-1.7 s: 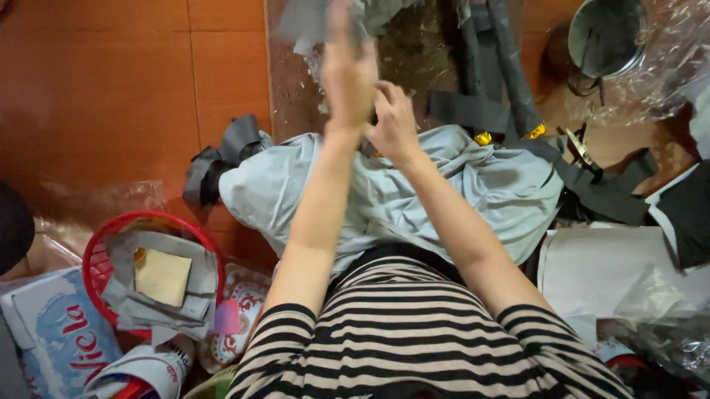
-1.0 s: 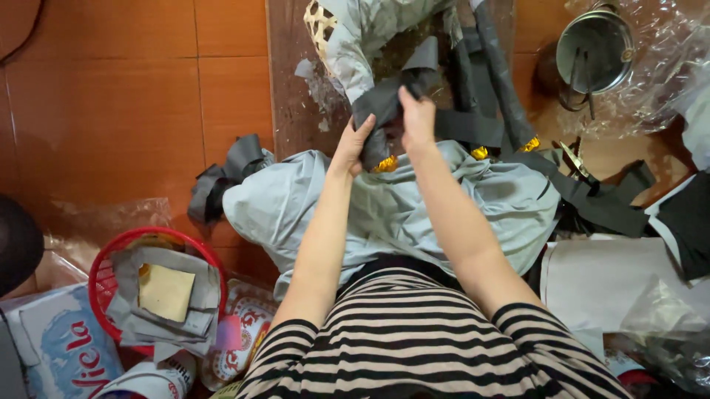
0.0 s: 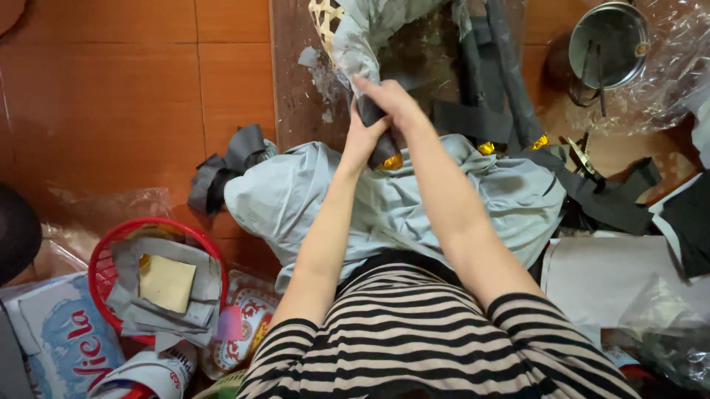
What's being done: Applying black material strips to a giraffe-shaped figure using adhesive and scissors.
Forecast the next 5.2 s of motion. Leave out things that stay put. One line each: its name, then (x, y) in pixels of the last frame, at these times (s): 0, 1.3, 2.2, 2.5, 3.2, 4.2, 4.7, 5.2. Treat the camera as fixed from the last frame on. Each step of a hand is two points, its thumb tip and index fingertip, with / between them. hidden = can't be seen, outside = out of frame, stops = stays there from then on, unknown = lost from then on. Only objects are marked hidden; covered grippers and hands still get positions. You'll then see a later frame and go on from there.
woven bamboo giraffe figure: (394, 22) outside (400, 11) (398, 7) outside (401, 3) (410, 1) outside
black material strip: (372, 109) (403, 52) (361, 93) (366, 87) (329, 70) (317, 57) (319, 52) outside
left hand: (390, 117)/(364, 90) (370, 85)/(383, 84) (381, 95)/(387, 95) (370, 89)/(382, 89) (311, 74)/(312, 76) (330, 60)/(332, 52) (325, 43)/(334, 49) (323, 76)/(332, 70)
right hand: (359, 85)/(372, 96) (409, 53)/(403, 55) (351, 61)/(378, 63) (353, 58)/(350, 67) (357, 52)/(354, 51) (359, 84)/(373, 58) (366, 90)/(385, 59) (379, 64)/(388, 13)

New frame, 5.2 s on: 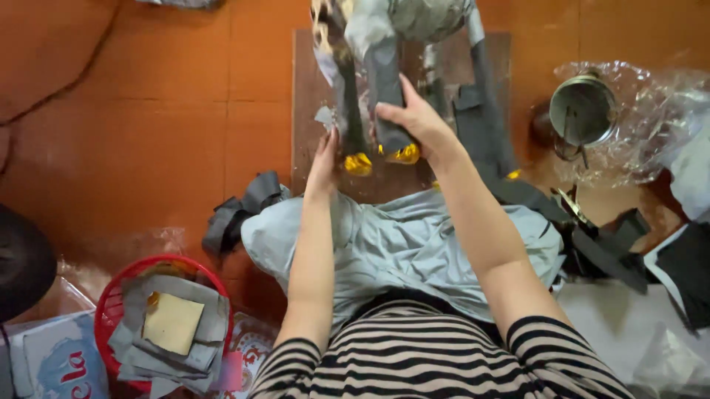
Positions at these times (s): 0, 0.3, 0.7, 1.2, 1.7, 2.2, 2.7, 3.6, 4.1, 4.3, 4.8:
woven bamboo giraffe figure: (394, 33) (314, 3) (216, 74) (203, 79) (209, 78) (206, 74) (206, 74) (213, 81) (233, 117) (243, 127) (251, 131)
black material strip: (337, 57) outside outside (228, 52) (232, 50) (231, 50) (240, 60) (235, 58) hidden hidden hidden
left hand: (332, 131)/(339, 128) (285, 156)/(269, 122) (244, 210)/(213, 179) (222, 57)/(200, 34) (239, 53)/(218, 42) (239, 62)/(224, 34) (246, 75)/(241, 57) (207, 108)/(172, 88) (240, 208)/(225, 172) (248, 205)/(233, 176) (207, 233)/(234, 214)
right hand: (377, 115)/(384, 82) (387, 134)/(367, 101) (316, 176)/(302, 151) (298, 158)/(285, 138) (297, 159)/(286, 139) (296, 160)/(282, 135) (297, 162)/(282, 135) (300, 165)/(299, 132) (326, 196)/(318, 138) (324, 198)/(316, 139) (373, 156)/(375, 160)

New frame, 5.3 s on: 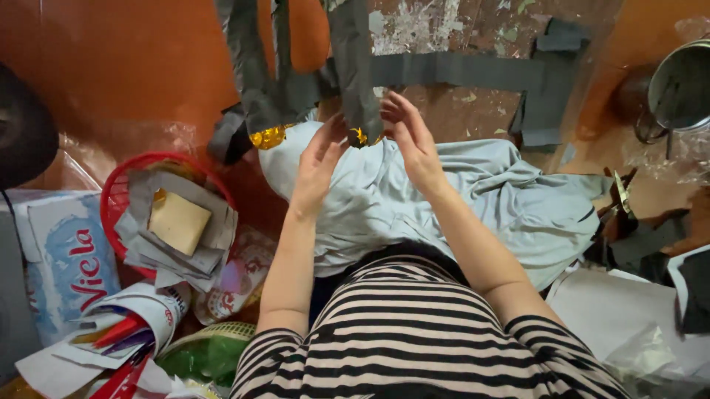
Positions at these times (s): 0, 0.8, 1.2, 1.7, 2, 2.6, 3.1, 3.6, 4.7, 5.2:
long black material strip: (427, 69) (427, 69) (427, 69) (427, 69) (427, 69) (427, 69) (427, 69) (433, 60) outside (647, 155)
left hand: (336, 142)/(340, 115) (361, 126)/(356, 97) (359, 125)/(355, 95) (339, 121)/(352, 96) (341, 129)/(344, 105) (338, 135)/(324, 135) (329, 144)/(324, 146) (343, 149)/(339, 150) (567, 48)/(599, 23) (508, 50)/(544, 4)
right hand: (396, 124)/(392, 95) (379, 131)/(398, 83) (373, 130)/(400, 81) (385, 109)/(411, 66) (406, 122)/(408, 124) (392, 132)/(393, 130) (416, 81)/(420, 75) (482, 60)/(493, 38) (588, 101)/(618, 57) (564, 108)/(563, 84)

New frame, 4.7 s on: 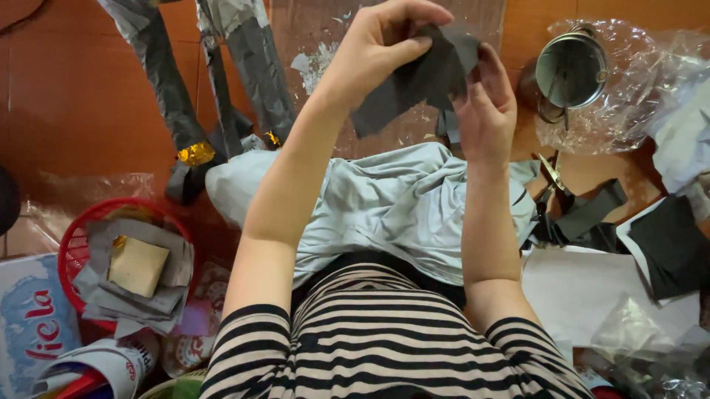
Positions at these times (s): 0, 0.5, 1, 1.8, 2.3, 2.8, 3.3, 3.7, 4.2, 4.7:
long black material strip: (419, 75) (400, 82) (397, 113) (372, 160) (353, 184) (331, 143) (399, 124) (425, 104) (406, 104) (399, 110)
thin glue stick: hidden hidden hidden hidden hidden hidden hidden hidden (581, 92) (553, 89)
left hand: (428, 43)/(444, 19) (395, 55)/(409, 14) (399, 84)/(424, 33) (398, 145)/(391, 144) (386, 184)/(376, 176) (366, 145)/(365, 142) (382, 132)/(387, 120) (373, 180)/(389, 176) (367, 155)/(377, 163) (372, 162)/(366, 157)
right hand: (473, 85)/(486, 46) (468, 97)/(463, 79) (419, 82)/(421, 77) (404, 142)/(407, 138) (404, 162)/(408, 169) (430, 128)/(431, 135) (432, 127)/(426, 136) (410, 86)/(405, 75) (573, 107)/(578, 104) (542, 124)/(540, 116)

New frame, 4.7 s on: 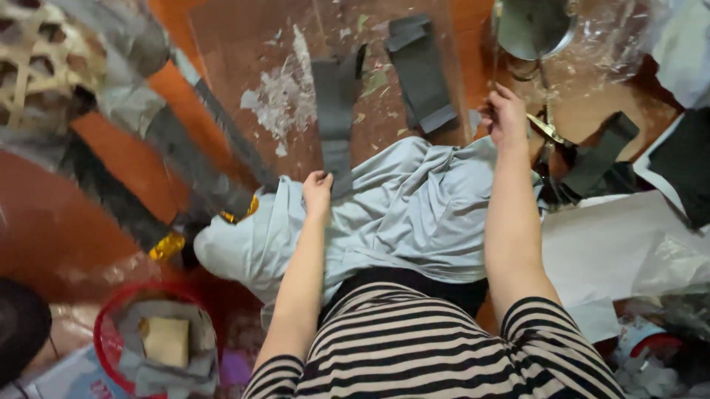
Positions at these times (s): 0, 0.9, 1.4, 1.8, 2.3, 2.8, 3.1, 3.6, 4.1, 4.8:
long black material strip: (335, 122) (334, 131) (330, 140) (333, 140) (322, 119) (314, 112) (308, 90) (184, 209) (245, 243) (118, 86)
thin glue stick: (495, 50) (330, 97) (334, 79) (354, 84) (343, 150) (501, 85) (496, 91) (484, 104) (465, 124) (465, 124)
left hand: (332, 173)/(326, 169) (329, 181)/(323, 179) (326, 180)/(325, 178) (334, 189)/(337, 182) (314, 112)/(317, 101) (300, 111)/(301, 100) (309, 105)/(305, 90) (89, 197)/(132, 153) (199, 250)/(199, 240) (61, 138)/(59, 131)
right hand: (493, 91)/(490, 82) (372, 123)/(360, 105) (377, 112)/(366, 93) (388, 121)/(379, 104) (393, 192)/(384, 174) (512, 100)/(510, 91) (391, 109)/(386, 91) (272, 265)/(261, 258) (260, 252)/(251, 248) (118, 75)/(97, 71)

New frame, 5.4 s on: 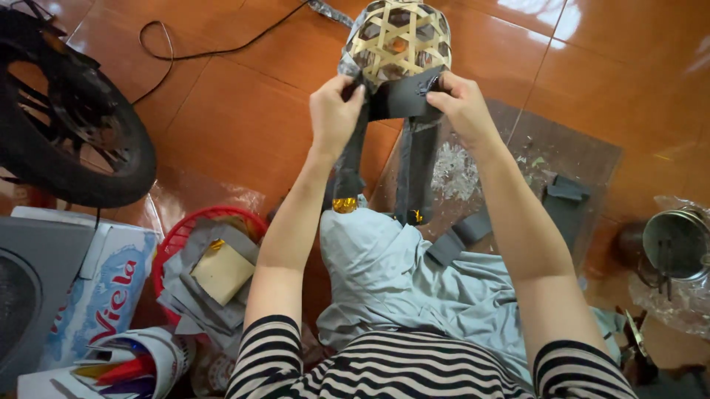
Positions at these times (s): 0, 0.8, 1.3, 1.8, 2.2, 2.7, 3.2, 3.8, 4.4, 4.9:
long black material strip: (397, 98) (404, 92) (376, 84) (369, 74) (370, 75) (364, 92) (364, 101) (373, 101) (371, 90) (371, 90)
torn black strip piece: (459, 237) (459, 237) (459, 237) (459, 237) (459, 237) (459, 237) (459, 237) (459, 237) (459, 237) (502, 215)
left hand: (362, 85)/(356, 81) (382, 91)/(384, 82) (381, 102)/(368, 79) (349, 64)/(354, 66) (353, 58)/(356, 58) (341, 60)/(340, 57) (352, 67)/(354, 69) (361, 92)/(356, 70) (339, 159)/(343, 152) (454, 234)/(453, 223)
right hand: (430, 98)/(421, 91) (419, 93)/(419, 95) (374, 60)/(386, 62) (402, 91)/(400, 78) (392, 88)/(398, 60) (387, 91)/(394, 62) (384, 101)/(388, 75) (389, 92)/(402, 66) (458, 230)/(458, 222) (572, 267)/(574, 267)

